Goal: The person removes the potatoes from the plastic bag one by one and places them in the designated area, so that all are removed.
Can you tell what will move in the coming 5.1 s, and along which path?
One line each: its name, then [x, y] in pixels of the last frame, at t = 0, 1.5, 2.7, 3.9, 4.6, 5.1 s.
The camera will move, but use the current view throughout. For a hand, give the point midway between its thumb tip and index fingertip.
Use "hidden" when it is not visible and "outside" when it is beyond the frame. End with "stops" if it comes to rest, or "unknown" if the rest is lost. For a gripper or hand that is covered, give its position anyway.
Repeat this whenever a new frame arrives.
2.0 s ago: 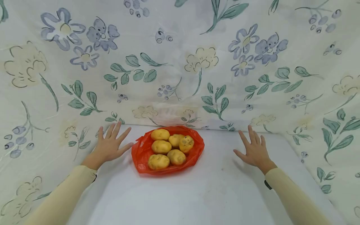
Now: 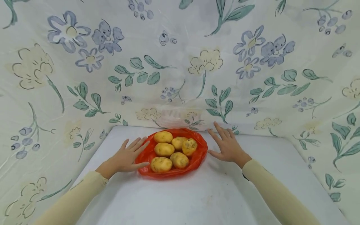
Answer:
left hand: [141, 152] [141, 160] unknown
right hand: [198, 140] [182, 143] [179, 148] [179, 149] [179, 148] [182, 143]

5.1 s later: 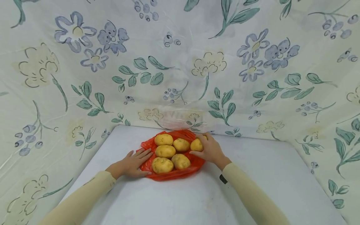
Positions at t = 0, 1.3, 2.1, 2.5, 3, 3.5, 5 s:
yellow potato with dark spots: [197, 146] [205, 138] [212, 135] [217, 137] [218, 138] [219, 141] [217, 146]
right hand: [183, 144] [193, 135] [200, 135] [204, 137] [205, 137] [208, 140] [206, 145]

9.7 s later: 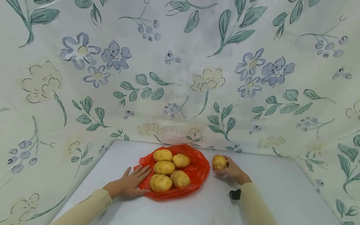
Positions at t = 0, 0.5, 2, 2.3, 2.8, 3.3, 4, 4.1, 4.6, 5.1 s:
right hand: [209, 163] [208, 162] [212, 157] [215, 156] [219, 154] [212, 151] unknown

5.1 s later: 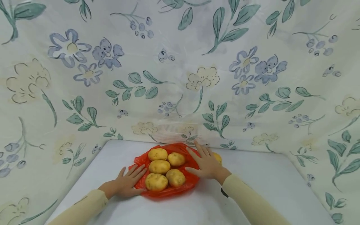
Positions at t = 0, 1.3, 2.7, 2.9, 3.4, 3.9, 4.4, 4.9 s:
right hand: [178, 157] [167, 166] unknown

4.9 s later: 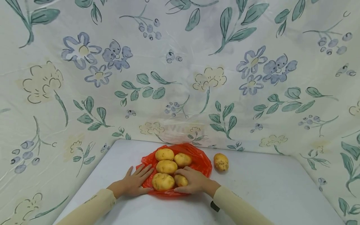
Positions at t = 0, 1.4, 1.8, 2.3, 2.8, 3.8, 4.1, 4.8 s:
yellow potato with a grayish patch: [181, 180] [181, 181] [180, 181] [181, 179] [180, 180] [183, 180] [184, 175] [186, 172]
right hand: [166, 181] [167, 182] [167, 183] [167, 181] [167, 181] [170, 179] [172, 175] [173, 172]

